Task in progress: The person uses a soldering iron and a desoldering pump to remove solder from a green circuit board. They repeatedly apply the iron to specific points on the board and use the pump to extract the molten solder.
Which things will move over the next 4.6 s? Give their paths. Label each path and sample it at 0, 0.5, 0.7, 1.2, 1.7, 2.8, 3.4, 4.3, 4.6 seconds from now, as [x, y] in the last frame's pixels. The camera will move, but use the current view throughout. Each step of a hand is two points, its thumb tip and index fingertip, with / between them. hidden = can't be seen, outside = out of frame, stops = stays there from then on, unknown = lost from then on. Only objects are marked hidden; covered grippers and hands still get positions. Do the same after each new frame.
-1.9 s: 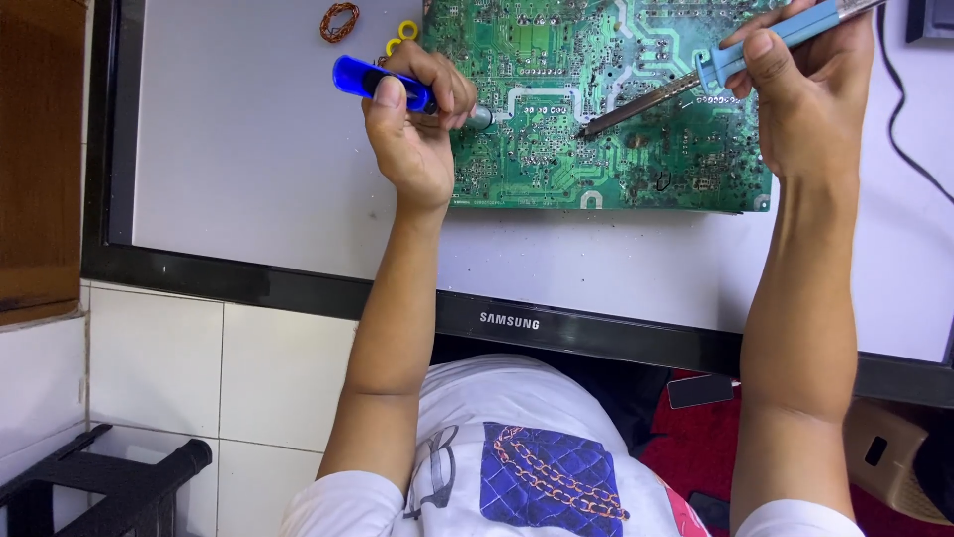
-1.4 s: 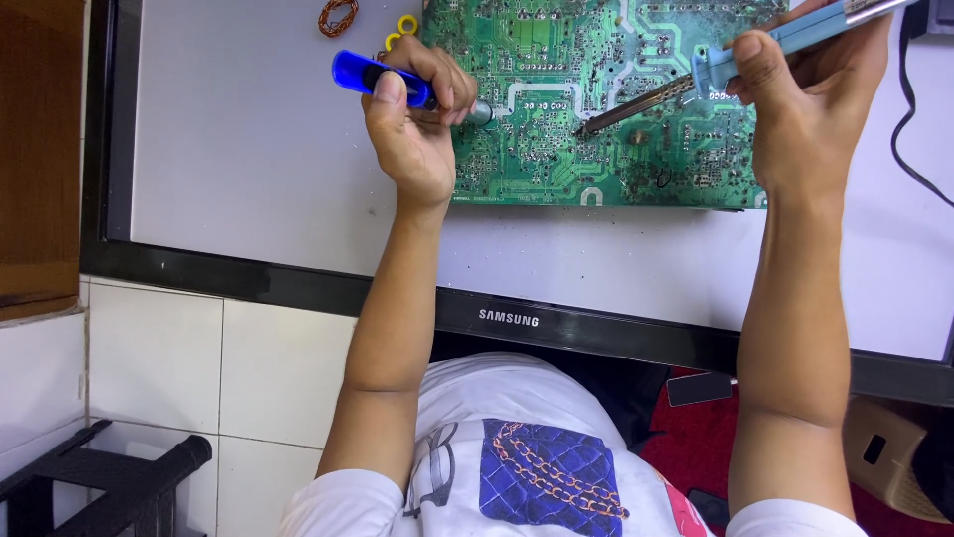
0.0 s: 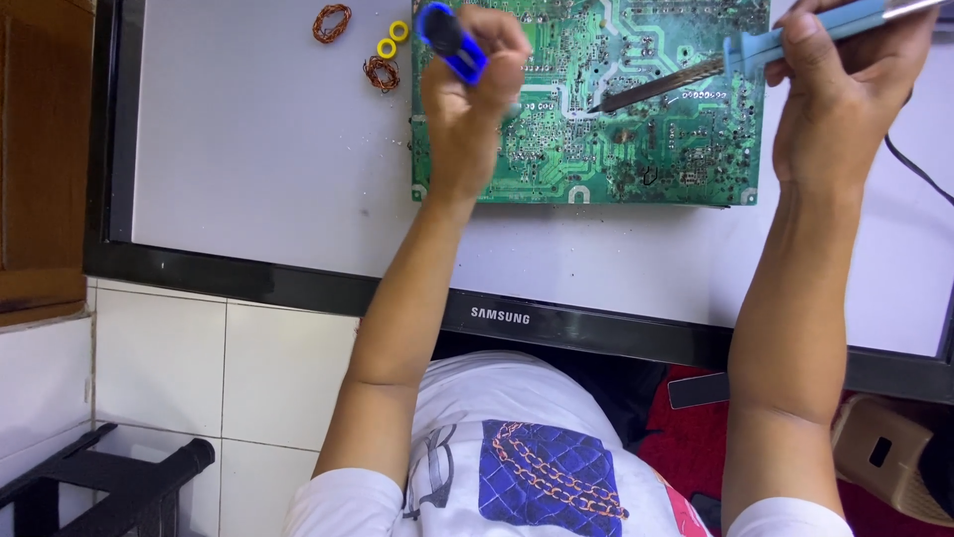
light blue soldering iron: [751, 51] [712, 68] [713, 65] [748, 57] [771, 47] [701, 84] [693, 97] [709, 122] [718, 110]
blue desoldering pump: [468, 63] [444, 66] [459, 59] [516, 71] [571, 86] [401, 81] [399, 83] [392, 81] [389, 82]
left hand: [516, 62]/[522, 62] [453, 44]/[503, 84] [485, 52]/[521, 39] [536, 53]/[579, 65] [624, 97]/[627, 79] [442, 53]/[453, 68] [440, 57]/[454, 71] [424, 48]/[442, 67] [417, 61]/[443, 66]
right hand: [792, 13]/outside [740, 35]/[802, 16] [743, 29]/[805, 14] [789, 20]/outside [817, 12]/[850, 5] [732, 47]/[806, 33] [727, 80]/[801, 51] [759, 150]/[776, 114] [776, 126]/[793, 93]

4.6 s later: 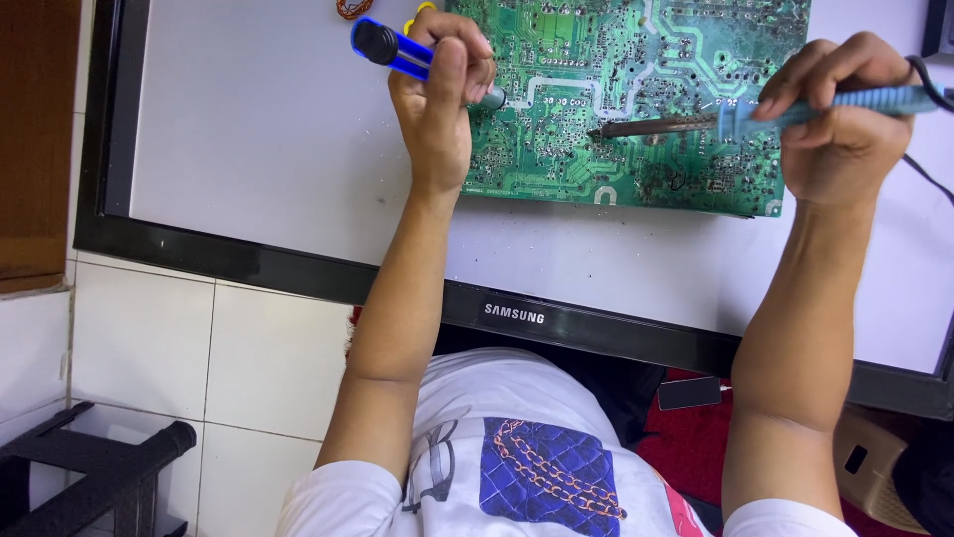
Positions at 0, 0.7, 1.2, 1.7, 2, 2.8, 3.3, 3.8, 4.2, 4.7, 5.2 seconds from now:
light blue soldering iron: [742, 119] [761, 90] [740, 104] [737, 103] [732, 97] [772, 73] [788, 66] [790, 60] [756, 72] [747, 79] [742, 90]
blue desoldering pump: [426, 66] [444, 83] [463, 55] [467, 55] [455, 52] [553, 61] [606, 76] [591, 60] [456, 40] stops
left hand: [460, 46]/[481, 54] [401, 66]/[490, 104] [472, 42]/[520, 47] [482, 47]/[517, 62] [467, 39]/[498, 51] [569, 48]/[597, 62] [665, 92]/[656, 77] [641, 71]/[656, 49] [462, 32]/[508, 55] [443, 23]/[504, 80] [474, 36]/[517, 55]
right hand: [800, 139]/[820, 107] [818, 48]/[846, 52] [789, 64]/[830, 69] [766, 70]/[817, 65] [760, 71]/[813, 54] [836, 27]/[853, 41] [857, 19]/[853, 35] [856, 9]/[857, 23] [810, 23]/[844, 24] [798, 32]/[825, 39] [780, 69]/[805, 51]

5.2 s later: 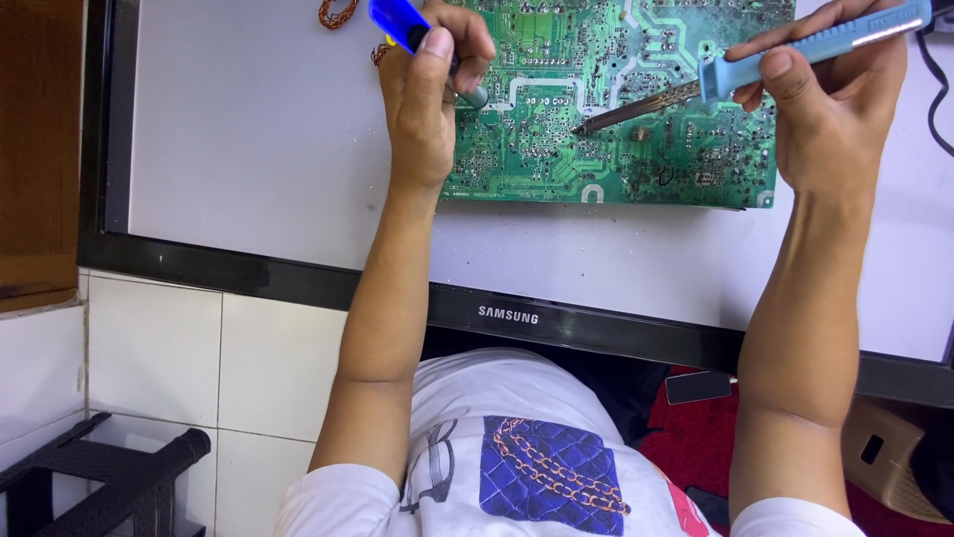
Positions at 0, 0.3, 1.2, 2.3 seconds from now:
light blue soldering iron: [729, 76] [741, 64] [752, 57] [710, 120]
blue desoldering pump: [429, 48] [416, 59] [422, 70] [419, 76]
left hand: [445, 36]/[492, 53] [423, 43]/[458, 69] [436, 59]/[467, 77] [435, 66]/[469, 81]
right hand: [766, 52]/[792, 33] [798, 6]/[821, 25] [825, 15]/[833, 28] [759, 110]/[802, 93]

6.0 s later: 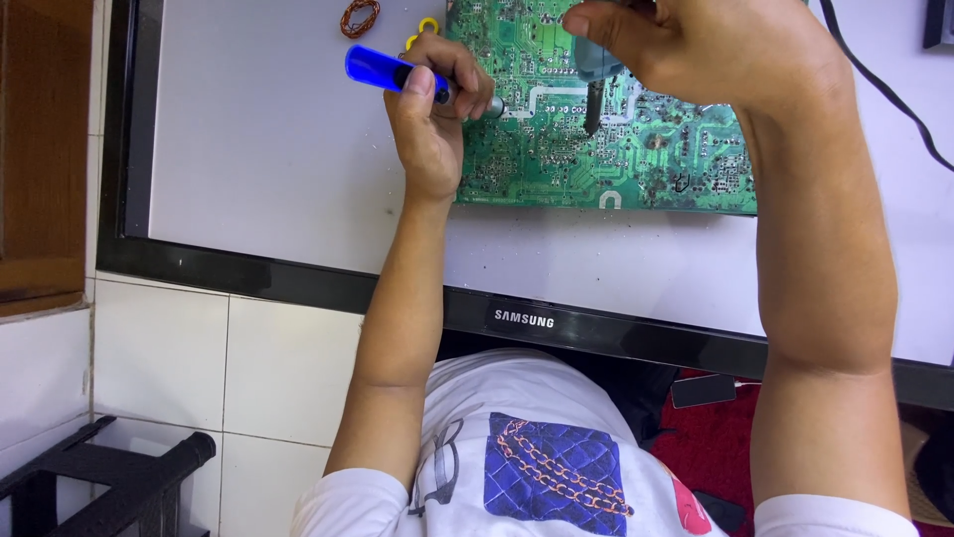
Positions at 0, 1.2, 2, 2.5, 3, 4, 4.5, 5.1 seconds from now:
light blue soldering iron: [598, 54] [588, 70] [707, 56] [786, 47] [828, 41] [739, 67] [714, 100] [688, 113]
blue desoldering pump: [425, 85] [420, 87] [435, 55] [524, 55] [610, 56] [426, 78] [425, 65] [420, 52]
left hand: [430, 70]/[465, 90] [421, 75]/[460, 89] [436, 39]/[474, 52] [532, 38]/[563, 53] [643, 69]/[648, 64] [388, 69]/[466, 105] [418, 46]/[469, 82] [430, 40]/[456, 60]
right hand: [579, 17]/[592, 25] [572, 47]/[620, 45] unknown

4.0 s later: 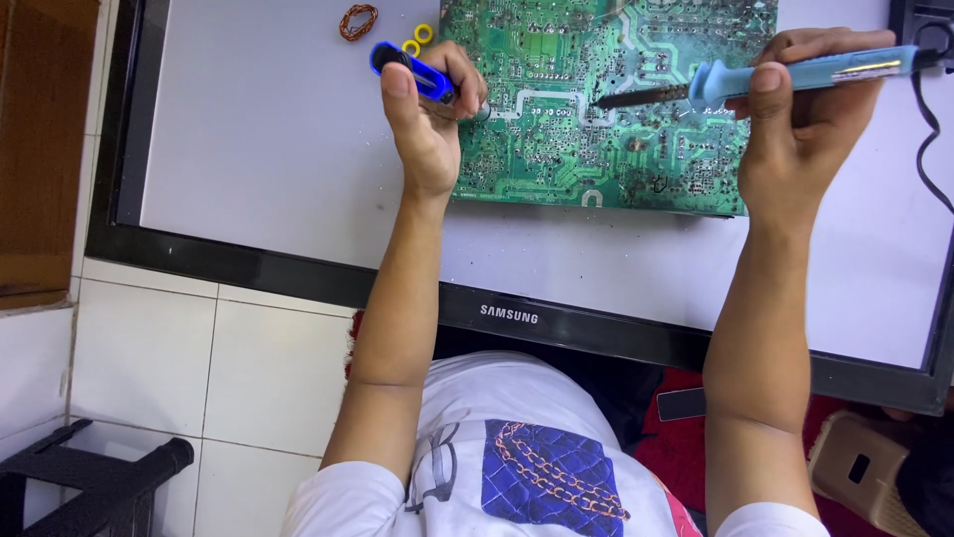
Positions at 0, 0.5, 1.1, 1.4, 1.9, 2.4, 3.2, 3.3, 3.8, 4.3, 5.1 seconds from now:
light blue soldering iron: [723, 84] [701, 113] [677, 125] [659, 128] [655, 128] [646, 125] [688, 112] [686, 121] [706, 120] [703, 127] [679, 137]
blue desoldering pump: [429, 82] [429, 70] [425, 58] [427, 58] [422, 60] [428, 66] [411, 75] [413, 75] [415, 79] [411, 83] [411, 88]
left hand: [395, 71]/[467, 111] [424, 51]/[470, 88] [435, 46]/[458, 67] [437, 48]/[461, 70] [427, 47]/[461, 68] [436, 56]/[464, 74] [414, 60]/[446, 80] [416, 60]/[446, 81] [420, 66]/[450, 87] [415, 72]/[446, 92] [411, 75]/[441, 91]
right hand: [770, 65]/[790, 53] [741, 96]/[772, 76] [693, 117]/[728, 97] [674, 125]/[706, 105] [668, 128]/[693, 110] [653, 119]/[681, 97] [717, 103]/[757, 82] [715, 113]/[751, 93] [737, 117]/[761, 98] [743, 109]/[772, 96] [692, 130]/[737, 118]

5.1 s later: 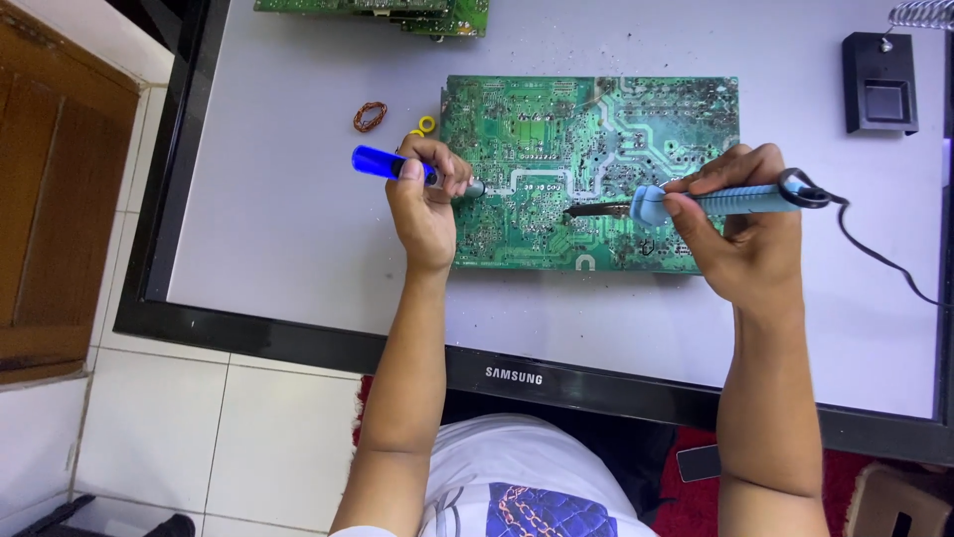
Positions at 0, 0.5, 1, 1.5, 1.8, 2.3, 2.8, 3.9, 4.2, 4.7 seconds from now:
light blue soldering iron: [659, 206] [673, 184] [676, 196] [656, 201] [654, 168] [650, 101] [657, 109] [680, 116] [687, 139] [695, 166]
right hand: [670, 200]/[708, 189] [695, 155]/[729, 160] [710, 172]/[739, 173] [677, 182]/[707, 180] [672, 123]/[701, 120] [663, 34]/[678, 69] [680, 47]/[685, 63] [701, 67]/[702, 83] [728, 88]/[741, 95] [724, 137]/[748, 128]

